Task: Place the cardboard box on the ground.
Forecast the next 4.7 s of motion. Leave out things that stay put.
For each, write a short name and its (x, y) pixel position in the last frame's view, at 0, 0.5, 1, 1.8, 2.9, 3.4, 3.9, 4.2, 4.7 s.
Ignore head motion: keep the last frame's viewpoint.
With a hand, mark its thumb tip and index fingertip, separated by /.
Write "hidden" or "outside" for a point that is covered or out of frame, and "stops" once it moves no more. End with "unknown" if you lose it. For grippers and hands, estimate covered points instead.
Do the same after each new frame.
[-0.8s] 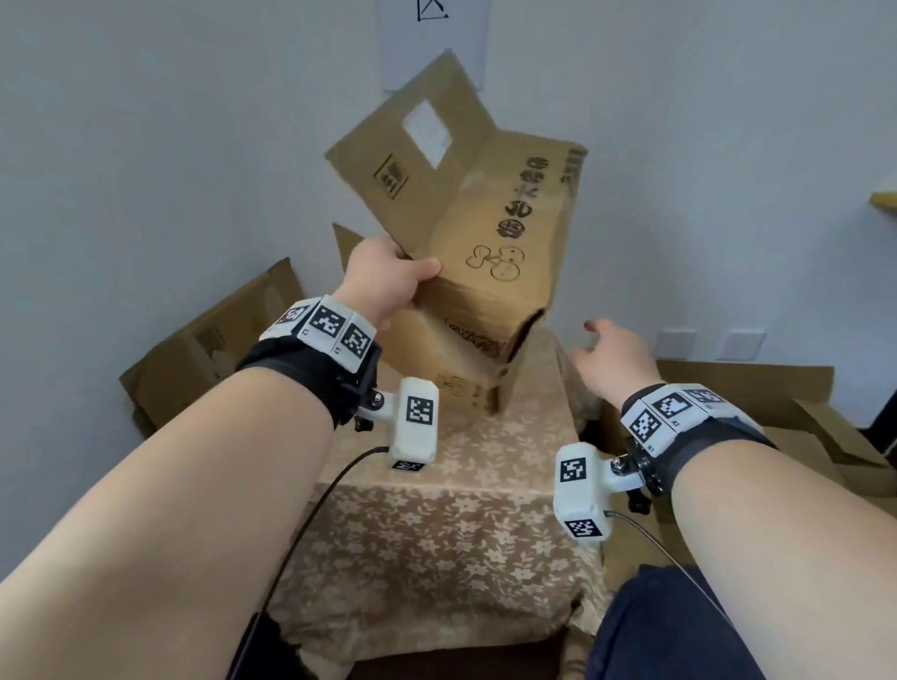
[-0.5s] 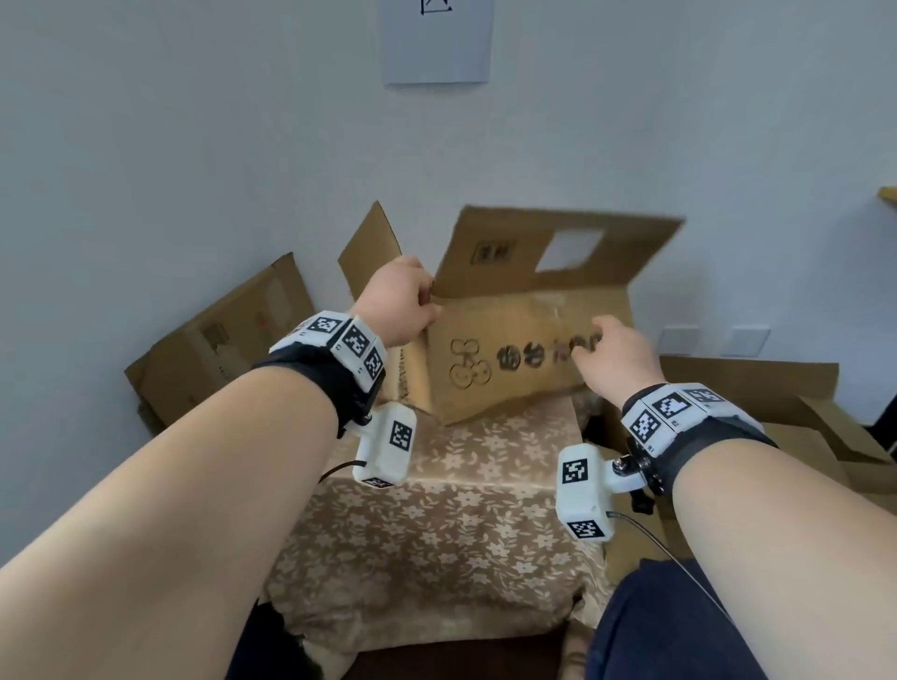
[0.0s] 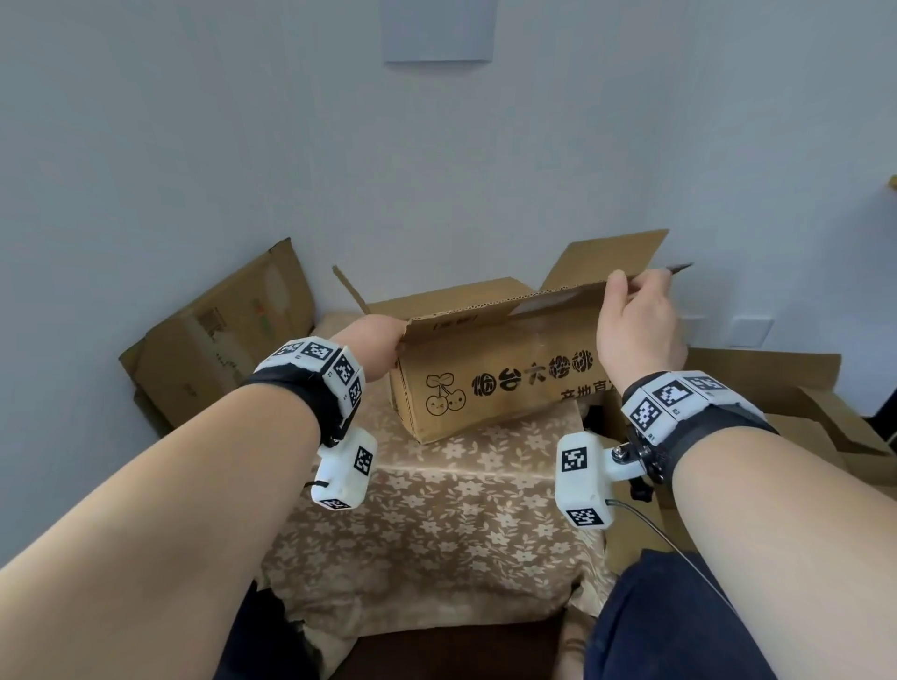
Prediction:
open printed cardboard box: (505, 351) (499, 369) (497, 373) (487, 354) (469, 301) (475, 296) stops
yellow tape roll: hidden hidden hidden (251, 417) (251, 417) (259, 420) (266, 424) (271, 426) (321, 416)
left hand: (392, 343)/(398, 362) (385, 387)/(387, 386) (424, 382)/(420, 377) (438, 406)/(436, 401) (403, 324)/(410, 326) (423, 322)/(418, 301) (339, 363)/(316, 344) (296, 425)/(257, 396) (320, 421)/(300, 392)
right hand: (624, 274)/(631, 291) (605, 313)/(605, 339) (564, 432)/(592, 434) (544, 388)/(541, 382) (492, 331)/(499, 322) (494, 326)/(511, 317) (471, 330)/(480, 318) (426, 377)/(428, 373) (380, 394)/(382, 387)

